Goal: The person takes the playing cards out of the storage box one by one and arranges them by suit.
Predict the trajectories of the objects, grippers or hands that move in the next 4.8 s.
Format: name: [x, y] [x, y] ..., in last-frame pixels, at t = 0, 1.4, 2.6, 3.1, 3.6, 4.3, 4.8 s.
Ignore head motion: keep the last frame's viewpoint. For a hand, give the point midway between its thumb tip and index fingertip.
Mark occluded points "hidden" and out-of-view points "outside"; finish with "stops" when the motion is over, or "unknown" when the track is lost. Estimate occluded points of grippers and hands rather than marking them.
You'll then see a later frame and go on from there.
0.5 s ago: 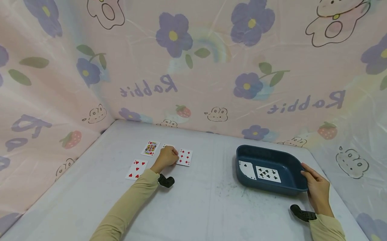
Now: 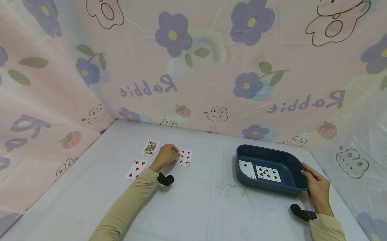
two of spades card: [247, 169] [247, 169] [247, 169] [247, 169] [252, 175] stops
left hand: [180, 155] [216, 149] [259, 157] [261, 166] [258, 171] [254, 171] [254, 172]

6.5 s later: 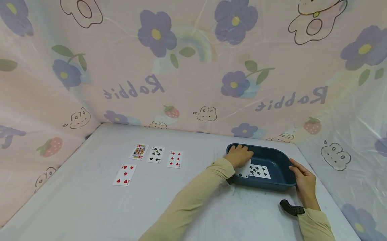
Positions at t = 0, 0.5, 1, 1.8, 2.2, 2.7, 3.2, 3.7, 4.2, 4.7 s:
two of spades card: [243, 170] [245, 168] [251, 164] [253, 155] [252, 150] [247, 147] [240, 146] [228, 145] [220, 146] [209, 146]
left hand: [253, 158] [251, 159] [247, 157] [248, 153] [245, 150] [240, 149] [231, 149] [220, 150] [212, 152] [202, 149]

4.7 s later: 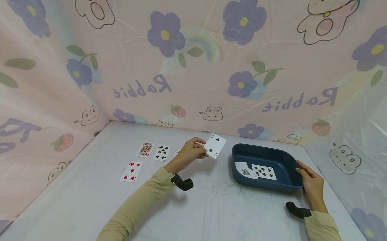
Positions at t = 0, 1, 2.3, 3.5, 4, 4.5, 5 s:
two of spades card: [215, 145] [202, 154] [198, 160] stops
left hand: [208, 148] [199, 158] [197, 161] [201, 158] [210, 153] [223, 152] [237, 155]

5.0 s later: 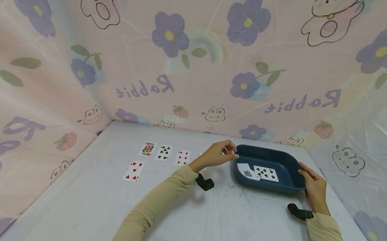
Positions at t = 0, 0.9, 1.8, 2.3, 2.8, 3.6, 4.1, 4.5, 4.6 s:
left hand: [239, 156] [261, 157] [272, 166] [268, 172] [267, 176] [264, 179] [264, 178] stops

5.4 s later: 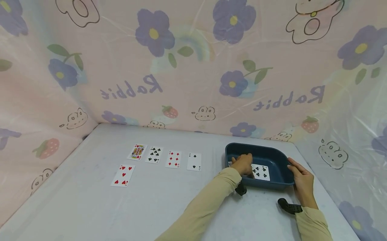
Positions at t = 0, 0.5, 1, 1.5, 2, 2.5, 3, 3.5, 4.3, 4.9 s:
eight of clubs card: [259, 172] [258, 170] [258, 164] [260, 157] [258, 150] [249, 141] [230, 137] [210, 134] [186, 137] [163, 146]
left hand: [256, 172] [255, 166] [256, 162] [256, 157] [254, 152] [244, 145] [224, 141] [204, 140] [179, 142] [157, 152]

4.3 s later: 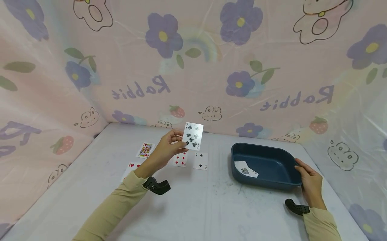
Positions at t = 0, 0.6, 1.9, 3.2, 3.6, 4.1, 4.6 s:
eight of clubs card: [193, 136] [168, 144] [153, 171] [151, 175] stops
left hand: [187, 141] [164, 150] [149, 174] [147, 177] [151, 174] [162, 167] [178, 161]

